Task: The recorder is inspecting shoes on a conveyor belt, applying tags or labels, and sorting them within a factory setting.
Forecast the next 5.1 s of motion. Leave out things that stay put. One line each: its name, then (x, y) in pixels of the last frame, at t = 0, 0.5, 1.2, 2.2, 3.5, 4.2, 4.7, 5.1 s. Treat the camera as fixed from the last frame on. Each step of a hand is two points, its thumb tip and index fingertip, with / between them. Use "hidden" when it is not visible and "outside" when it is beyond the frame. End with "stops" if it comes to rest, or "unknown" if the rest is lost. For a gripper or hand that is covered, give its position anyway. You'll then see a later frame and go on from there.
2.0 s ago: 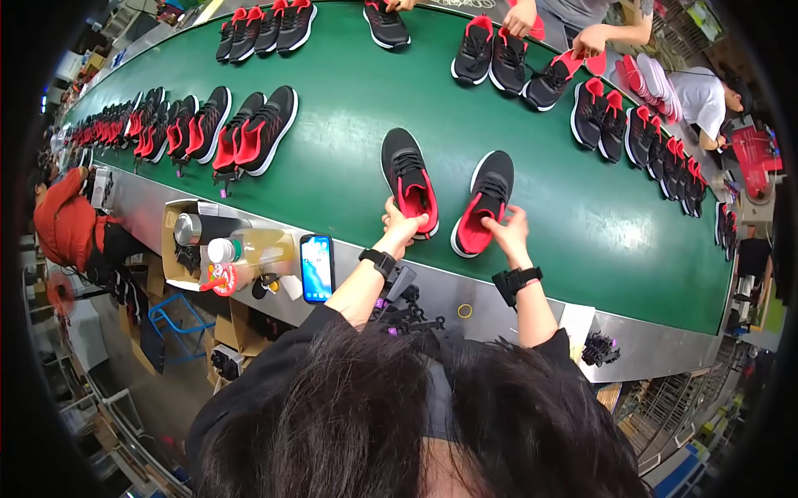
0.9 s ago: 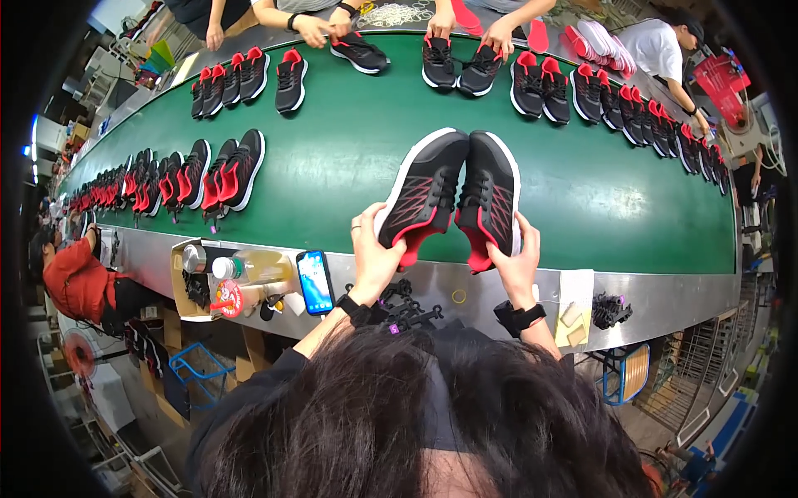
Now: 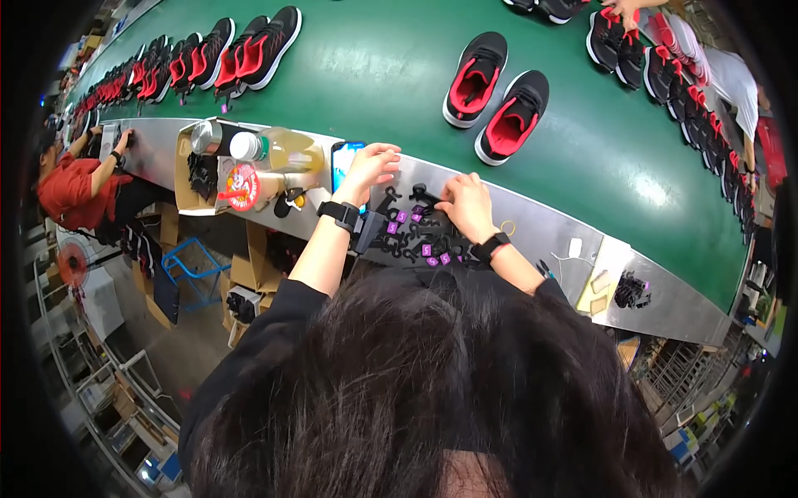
black sneaker with red lining: (475, 80) (469, 73) (467, 70) (454, 63) (431, 62) stops
black sneaker with red lining: (512, 117) (512, 117) (512, 117) (533, 103) (478, 91) (486, 98) (474, 79) (474, 79)
black sneaker with red lining: outside outside outside outside outside outside outside (598, 151)
black sneaker with red lining: outside outside outside outside outside outside outside (638, 154)
black plastic shoe hanger with purple tag: (426, 198) (433, 134) (431, 121) (444, 118) (420, 122) stops
left hand: (396, 148)/(402, 148) (456, 108)/(452, 123) (445, 106)/(444, 121) (432, 112)/(444, 114) (379, 5)/(347, 6) outside outside (609, 100)/(632, 100)
right hand: (442, 203)/(450, 196) (439, 134)/(435, 137) (438, 136)/(429, 142) (493, 126)/(527, 124) (480, 125)/(503, 111) (483, 149)/(503, 134) (566, 118)/(582, 103) (614, 181)/(620, 159)

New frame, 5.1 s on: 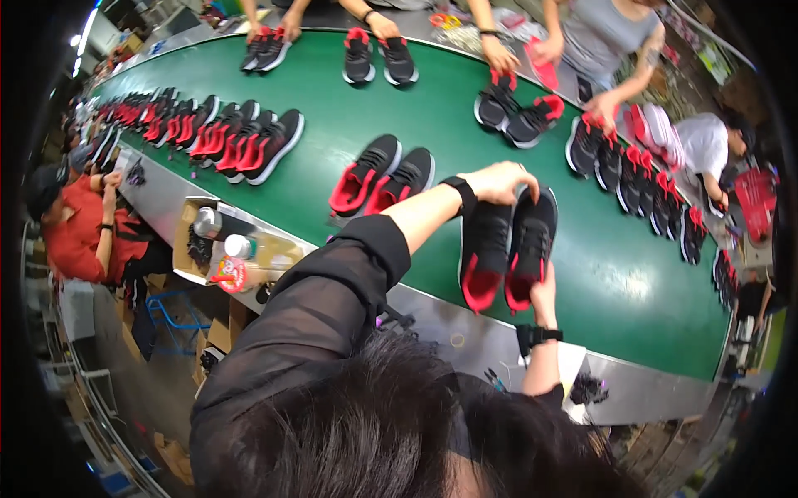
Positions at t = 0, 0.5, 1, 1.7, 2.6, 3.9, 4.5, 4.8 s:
black sneaker with red lining: (484, 249) (467, 222) (451, 247) (458, 270) (442, 228) (427, 221) (423, 217) (418, 216)
black sneaker with red lining: (531, 247) (514, 245) (509, 277) (513, 285) (472, 249) (471, 239) (508, 259) (501, 260)
black plastic shoe hanger with purple tag: hidden hidden hidden hidden (411, 321) (413, 282) (414, 275) (409, 272)
left hand: (507, 199)/(532, 194) (448, 253)/(447, 230) (423, 290)/(429, 258) (429, 298)/(419, 268) (423, 259)/(424, 266) (409, 267)/(421, 271) (403, 258)/(417, 262) (397, 256)/(411, 259)
right hand: (527, 272)/(537, 251) (509, 272)/(518, 260) (506, 317)/(514, 291) (506, 319)/(533, 300) (421, 331)/(429, 322) (471, 256)/(469, 260) (455, 279)/(497, 273) (449, 281)/(489, 276)

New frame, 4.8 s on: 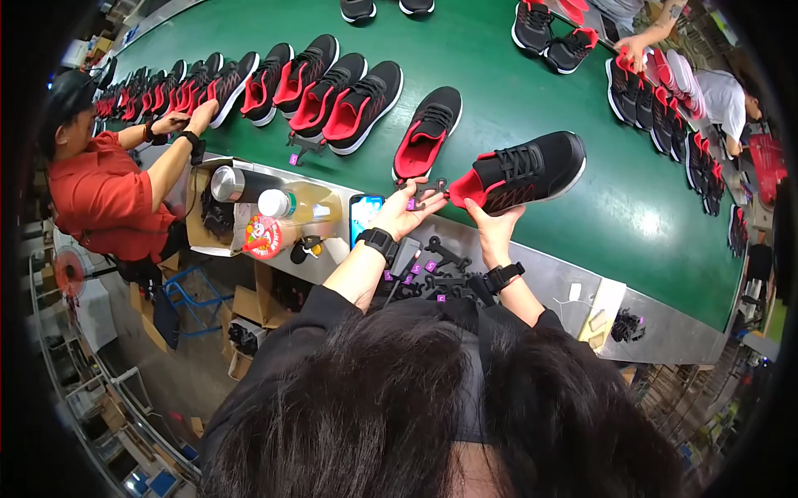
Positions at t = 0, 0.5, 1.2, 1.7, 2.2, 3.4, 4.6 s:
black sneaker with red lining: (426, 134) (426, 134) (425, 133) (425, 137) (428, 133) (431, 107) (431, 107)
black sneaker with red lining: (519, 174) (514, 170) (517, 168) (504, 150) (475, 145) (466, 125) (466, 125)
black sneaker with red lining: hidden hidden hidden hidden hidden (476, 34) (502, 156)
black sneaker with red lining: hidden hidden hidden hidden hidden (541, 55) (553, 154)
left hand: (409, 178)/(425, 179) (409, 178)/(424, 179) (407, 177)/(423, 176) (411, 179)/(427, 178) (424, 186)/(422, 176) (394, 26)/(383, 25) (402, 7)/(378, 9)
right hand: (469, 198)/(509, 192) (465, 198)/(507, 191) (469, 195)/(506, 190) (473, 171)/(493, 166) (470, 170)/(488, 148) (531, 248)/(530, 245) (495, 211)/(513, 181)

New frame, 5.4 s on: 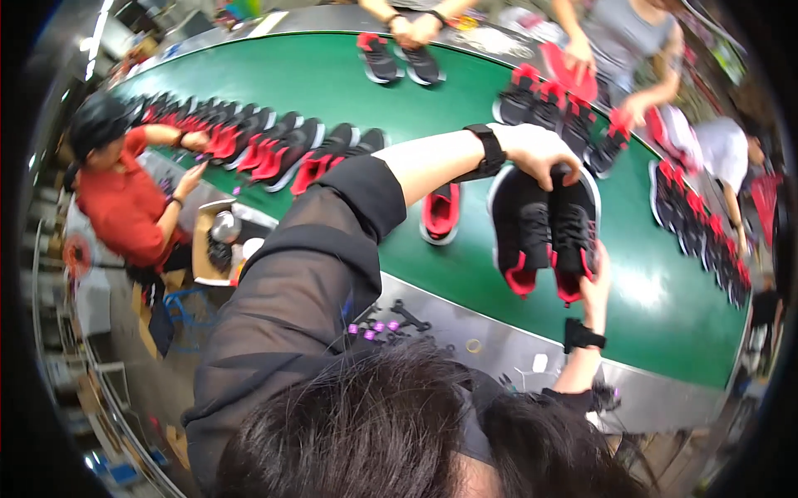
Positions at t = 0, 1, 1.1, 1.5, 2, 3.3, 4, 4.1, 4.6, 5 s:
black sneaker with red lining: (520, 228) (507, 254) (502, 259) (487, 267) (505, 316) (499, 354) stops
black sneaker with red lining: (574, 233) (552, 285) (553, 290) (543, 289) (530, 336) (526, 373) (527, 372) stops
blue-handled thread snips: (509, 383) (509, 383) (509, 383) (509, 383) (509, 383) (532, 357) (534, 355) (534, 355) (535, 354) (545, 362)
left hand: (546, 190)/(566, 182) (473, 286)/(483, 261) (461, 299)/(468, 257) (451, 310)/(453, 267) (477, 344)/(481, 317) (546, 353)/(546, 350) (548, 350)/(548, 347) (549, 350)/(549, 346) (549, 343)/(548, 339) (540, 343)/(548, 337)
right hand: (583, 277)/(598, 240) (545, 323)/(548, 304) (539, 332)/(565, 310) (529, 328)/(556, 315) (522, 364)/(532, 355) (545, 375)/(547, 373) (550, 368)/(552, 365) (550, 368)/(552, 365) (550, 365)/(551, 361) (554, 366)/(554, 368)

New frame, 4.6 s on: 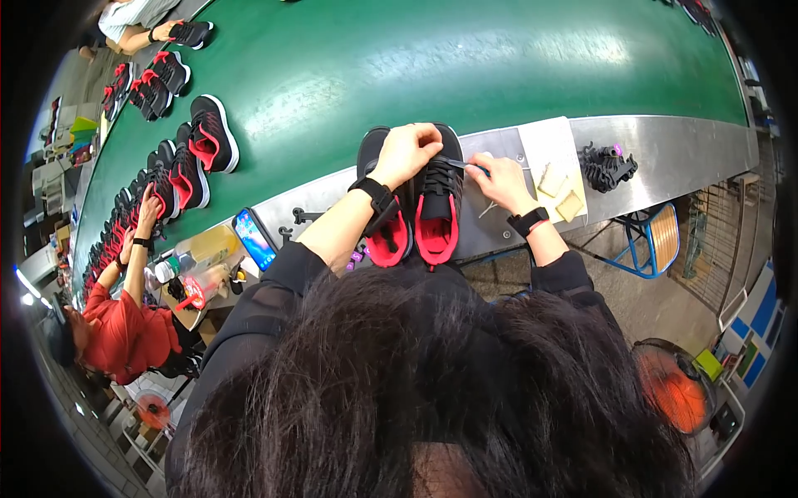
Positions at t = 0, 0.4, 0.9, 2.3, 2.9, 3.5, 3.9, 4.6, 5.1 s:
black sneaker with red lining: (384, 199) (384, 199) (384, 199) (385, 195) (386, 197) (387, 196) (389, 191) (369, 179) (230, 134)
black sneaker with red lining: (439, 195) (440, 190) (440, 195) (437, 194) (437, 194) (437, 194) (429, 185) (381, 156) (251, 121)
blue-handled thread snips: (466, 166) (483, 165) (472, 168) (410, 157) (407, 162) (474, 160) stops
left hand: (437, 144)/(435, 141) (422, 153)/(426, 139) (448, 155)/(448, 150) (386, 158)/(388, 154) (386, 156)/(386, 154) (318, 189)/(324, 177) (366, 233)/(364, 224) (305, 225)/(298, 209) (306, 217)/(294, 204)
right hand: (468, 167)/(473, 162) (476, 166)/(486, 167) (465, 167)/(477, 166) (410, 161)/(429, 154) (406, 162)/(424, 155) (490, 177)/(506, 167) (408, 243)/(430, 202) (377, 184)/(387, 164) (265, 174)/(271, 166)

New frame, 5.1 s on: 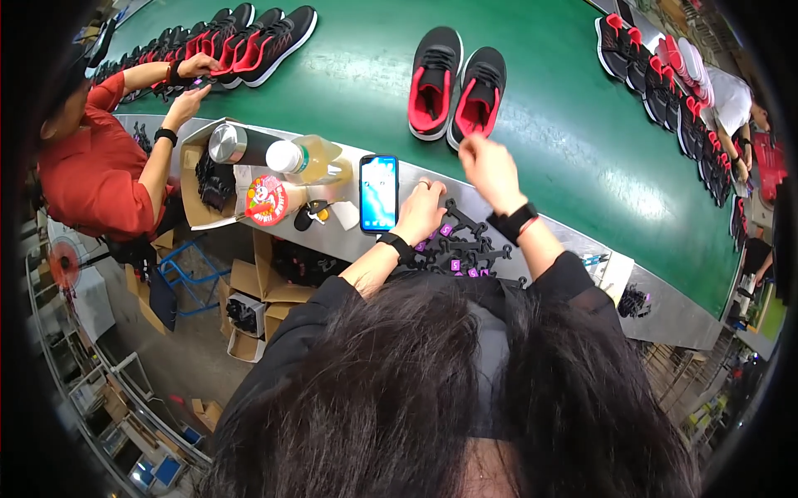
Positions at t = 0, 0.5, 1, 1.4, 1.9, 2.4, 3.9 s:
black sneaker with red lining: (434, 83) (434, 83) (430, 76) (421, 71) (417, 72) (407, 64) (387, 62)
black sneaker with red lining: (478, 98) (478, 98) (478, 98) (478, 98) (478, 98) (454, 89) (487, 68)
black plastic shoe hanger with purple tag: (464, 219) (461, 219) (436, 152) (412, 142) (403, 147) (407, 131) (395, 117)
left hand: (442, 210)/(442, 192) (423, 150)/(421, 157) (416, 115)/(420, 128) (405, 115)/(406, 127) (412, 122)/(409, 128) (393, 116)/(404, 116) (385, 115)/(389, 109)
right hand: (466, 154)/(472, 152) (471, 227)/(480, 215) (437, 164)/(443, 170) (418, 145)/(416, 153) (416, 154)/(414, 157) (458, 119)/(482, 107) (448, 104)/(493, 86)

